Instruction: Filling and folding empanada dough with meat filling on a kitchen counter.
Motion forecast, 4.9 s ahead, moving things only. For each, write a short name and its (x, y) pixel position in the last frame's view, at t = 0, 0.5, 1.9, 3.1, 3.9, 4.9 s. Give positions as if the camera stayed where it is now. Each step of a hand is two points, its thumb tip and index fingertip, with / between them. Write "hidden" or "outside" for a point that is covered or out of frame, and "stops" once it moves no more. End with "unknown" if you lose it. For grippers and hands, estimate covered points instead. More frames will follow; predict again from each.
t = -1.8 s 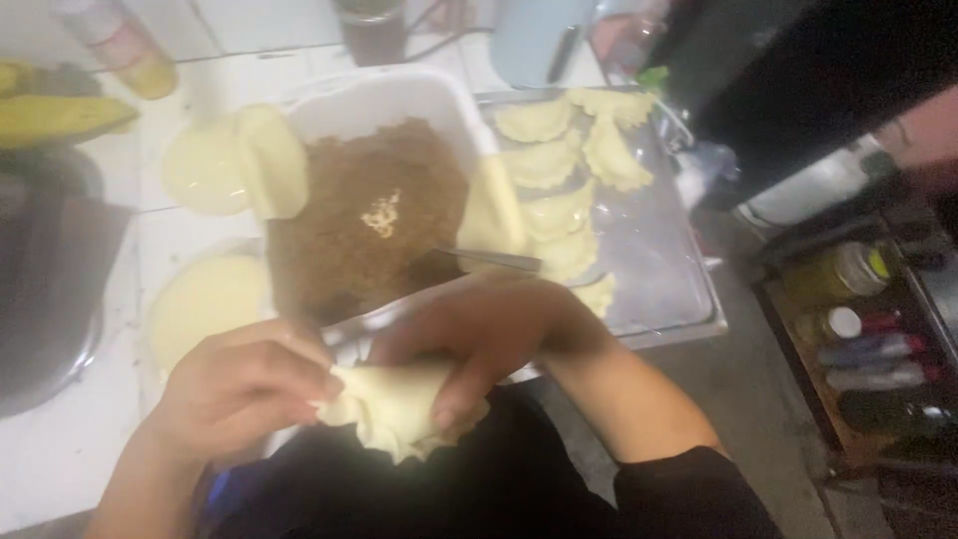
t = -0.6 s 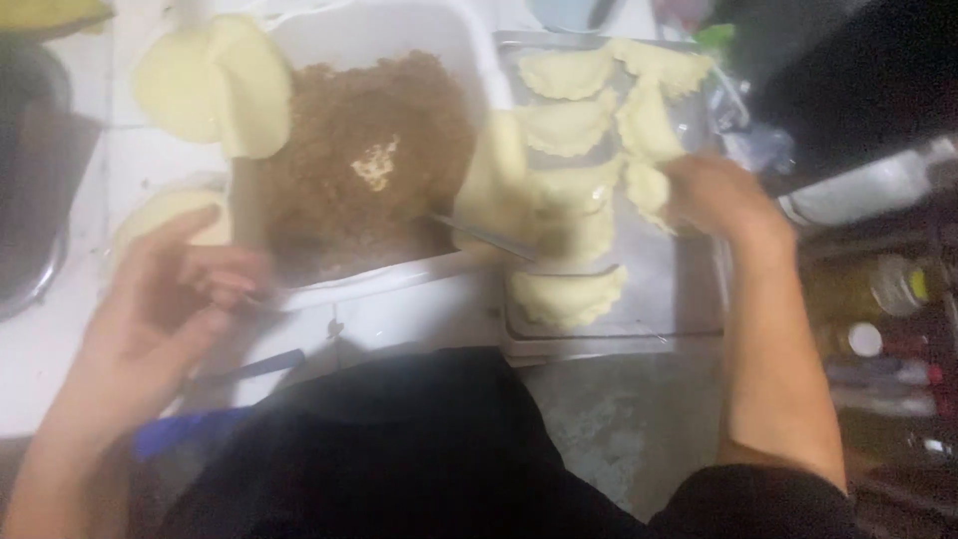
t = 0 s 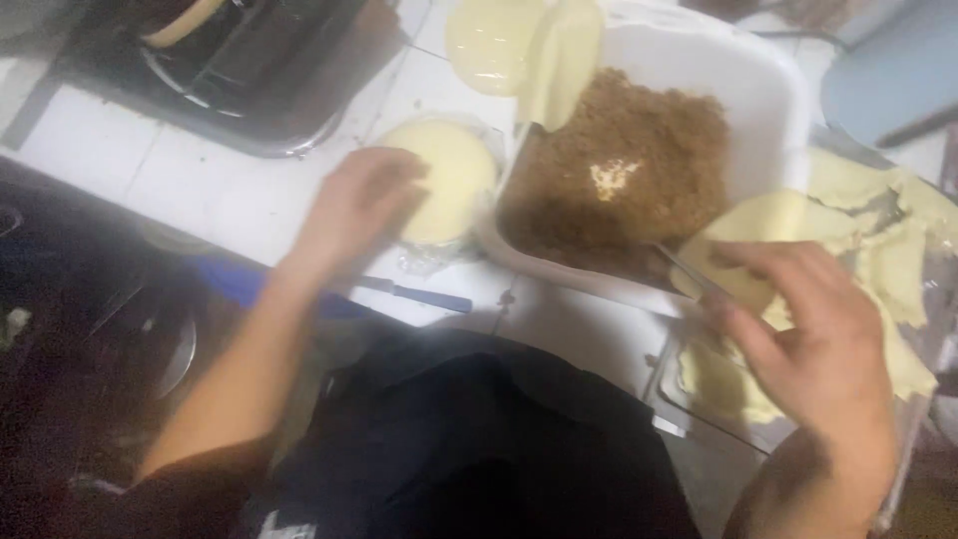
empanada dough disc: (741, 243) (741, 243) (583, 196) (255, 211) (17, 316) (51, 422)
left hand: (411, 189)/(412, 161) (431, 246)/(452, 199) (581, 233)/(616, 145) (188, 187)/(275, 123) (39, 325)/(78, 275) (24, 427)/(33, 391)
right hand: (717, 301)/(735, 253) (712, 336)/(722, 295) (541, 316)/(544, 278) (277, 262)/(276, 255) outside (280, 293)/(280, 286)

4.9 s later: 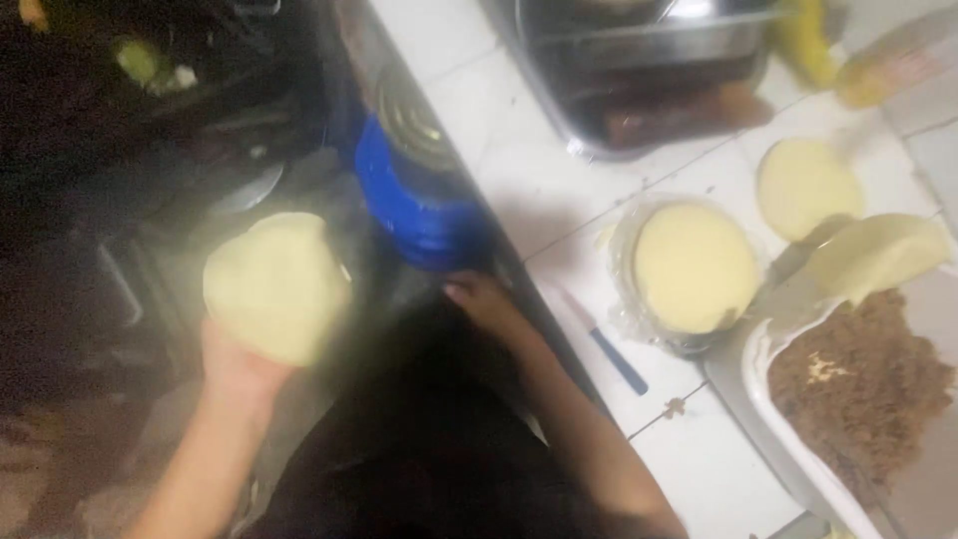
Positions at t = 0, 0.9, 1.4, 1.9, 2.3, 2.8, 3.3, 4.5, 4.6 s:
empanada dough disc: (277, 289) (595, 167) (712, 171) (669, 270) (651, 277) (669, 283) (844, 390) (850, 363) (898, 409)
left hand: (239, 266)/(266, 241) (537, 128)/(575, 116) (598, 139)/(640, 133) (664, 241)/(687, 213) (673, 233)/(688, 207) (646, 229)/(686, 220) (841, 307)/(899, 345) (839, 285)/(916, 310) (898, 337)/outside
right hand: (453, 286)/(450, 275) (548, 181)/(581, 112) (637, 319)/(732, 233) outside (865, 482)/(863, 482) (878, 480)/(873, 487) outside/(936, 527) outside outside

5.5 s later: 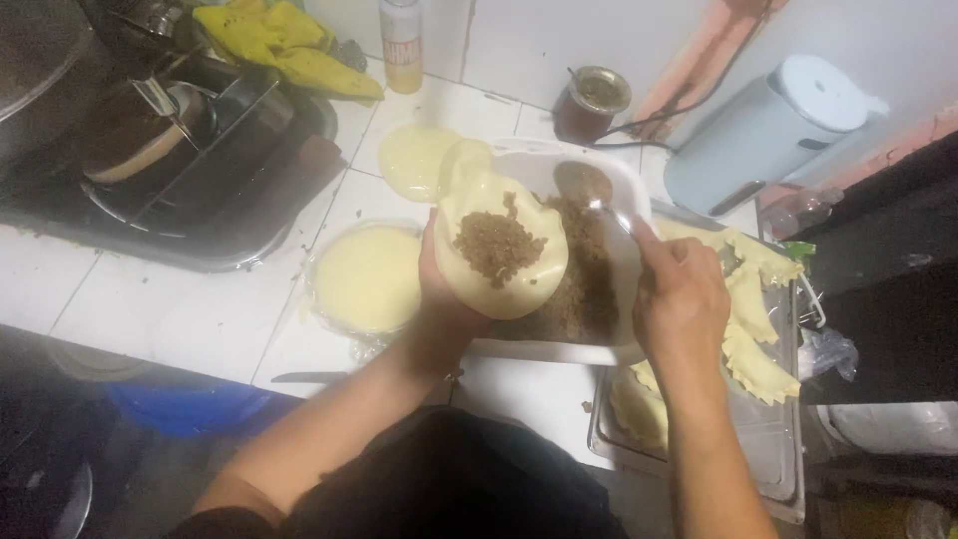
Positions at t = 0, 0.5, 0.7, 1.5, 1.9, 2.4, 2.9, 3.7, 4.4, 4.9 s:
empanada dough disc: (501, 247) (499, 248) (462, 227) (475, 239) (481, 237) (509, 237) (518, 238) (525, 232) stops
metal spoon: (611, 213) (537, 252) (535, 252) (528, 251) (618, 256) hidden hidden hidden hidden hidden
left hand: (463, 209)/(500, 189) (492, 225)/(503, 192) (417, 189)/(462, 167) (441, 210)/(474, 182) (437, 198)/(481, 177) (539, 240)/(518, 188) (493, 218)/(519, 192) (471, 207)/(542, 203) (481, 214)/(521, 214) (507, 232)/(522, 216)
right hand: (654, 266)/(633, 230) (588, 299)/(568, 264) (624, 269)/(618, 250) (575, 295)/(556, 257) (635, 290)/(628, 260) (534, 301)/(550, 299) (535, 311)/(555, 317) (545, 298)/(568, 314) (526, 301)/(567, 318) (549, 309)/(571, 254)

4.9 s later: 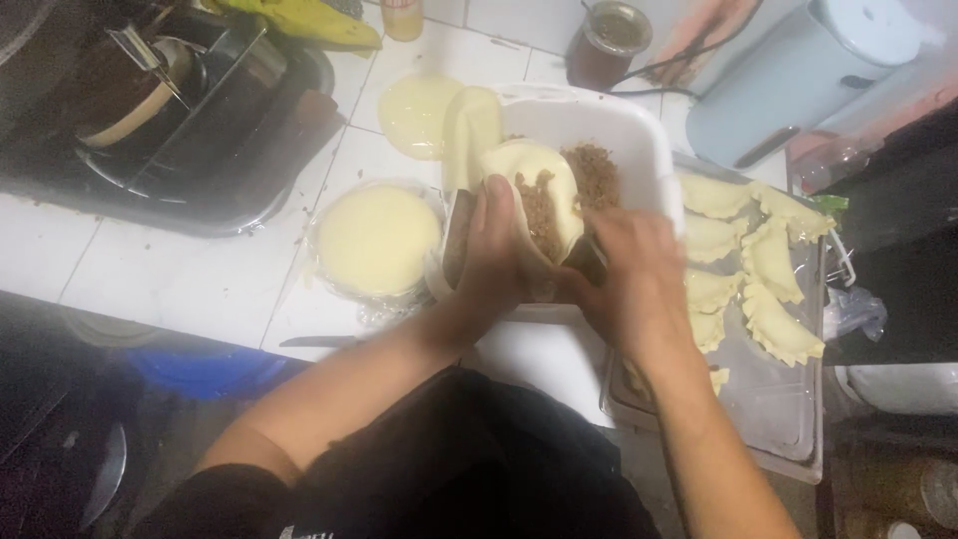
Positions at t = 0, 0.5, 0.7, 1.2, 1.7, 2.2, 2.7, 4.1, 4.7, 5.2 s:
empanada dough disc: (534, 202) (528, 206) (530, 204) (550, 211) (561, 225) (573, 229) (582, 257) (606, 183) (627, 175) (626, 162)
left hand: (513, 194)/(529, 176) (545, 226)/(535, 178) (483, 180)/(534, 174) (531, 195)/(547, 169) (559, 233)/(567, 170) (553, 235)/(576, 180) (566, 309)/(593, 249) (588, 240)/(586, 228) (548, 263)/(552, 250) (552, 246)/(548, 238)
right hand: (559, 278)/(583, 217) (541, 288)/(568, 207) (563, 274)/(590, 226) (561, 248)/(578, 272) (567, 264)/(587, 273) (573, 253)/(597, 257) (588, 264)/(626, 257) (633, 208)/(581, 188) (679, 174)/(632, 142) (671, 166)/(633, 131)

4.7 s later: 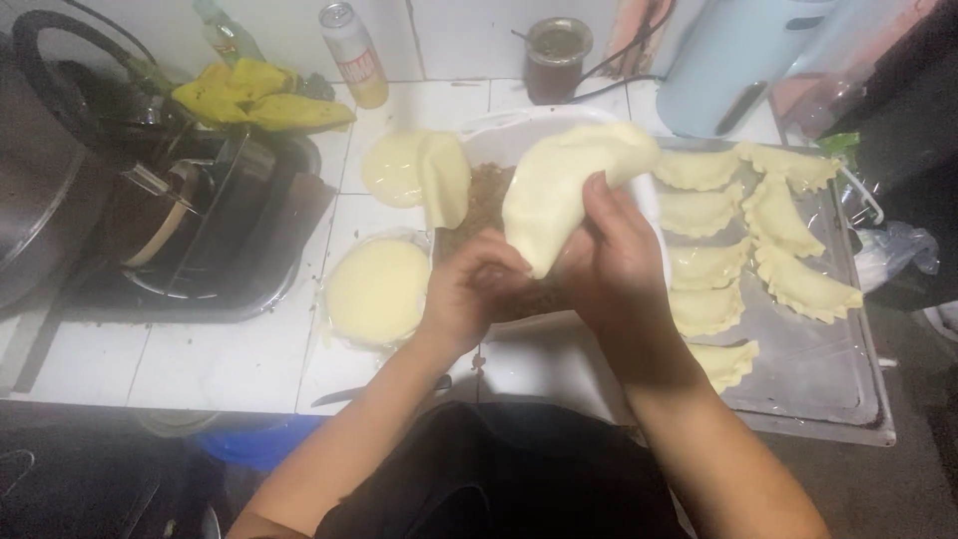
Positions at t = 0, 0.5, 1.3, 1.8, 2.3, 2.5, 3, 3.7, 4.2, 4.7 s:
empanada dough disc: (566, 183) (561, 171) (566, 169) (573, 168) (562, 174) (567, 180) (562, 185) (562, 200) (556, 209) (548, 223)
left hand: (523, 280)/(519, 267) (523, 263)/(513, 257) (524, 253)/(520, 254) (525, 271)/(524, 252) (527, 251)/(520, 248) (529, 258)/(533, 240) (518, 267)/(510, 246) (526, 281)/(517, 260) (518, 282)/(518, 252) (509, 283)/(500, 259)
right hand: (602, 172)/(558, 152) (590, 167)/(553, 143) (590, 167)/(553, 132) (591, 179)/(559, 150) (591, 174)/(549, 142) (595, 177)/(553, 150) (581, 196)/(543, 155) (583, 214)/(545, 185) (581, 218)/(539, 194) (574, 241)/(531, 208)

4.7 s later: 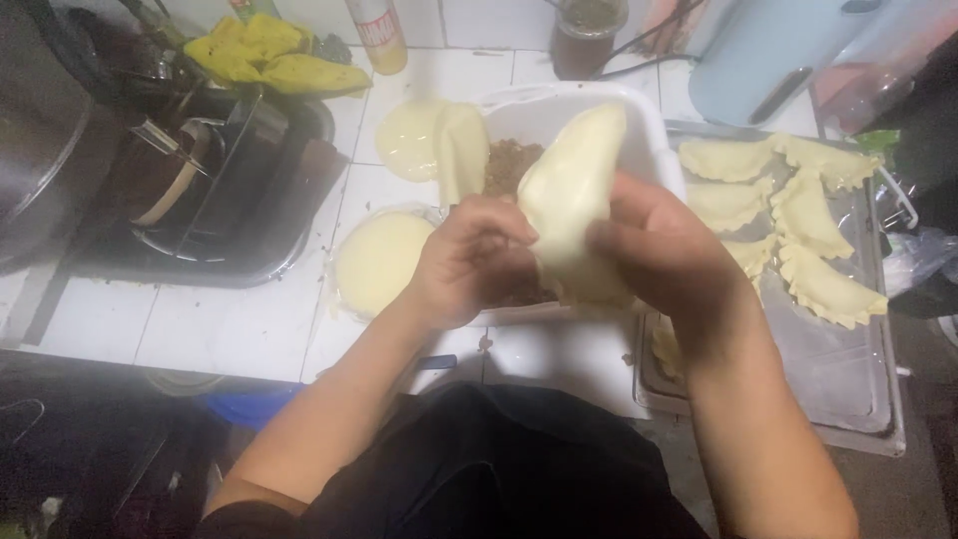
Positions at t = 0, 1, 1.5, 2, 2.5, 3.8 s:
empanada dough disc: (576, 202) (562, 211) (568, 220) (565, 230) (565, 232) (569, 276)
left hand: (530, 264)/(523, 238) (533, 263)/(534, 240) (509, 246)/(544, 242) (531, 260)/(532, 243) (539, 254)/(531, 245) (527, 290)/(538, 259)
right hand: (605, 223)/(558, 186) (573, 223)/(539, 194) (593, 223)/(556, 207) (586, 237)/(540, 231) (579, 238)/(540, 222) (595, 311)/(574, 284)

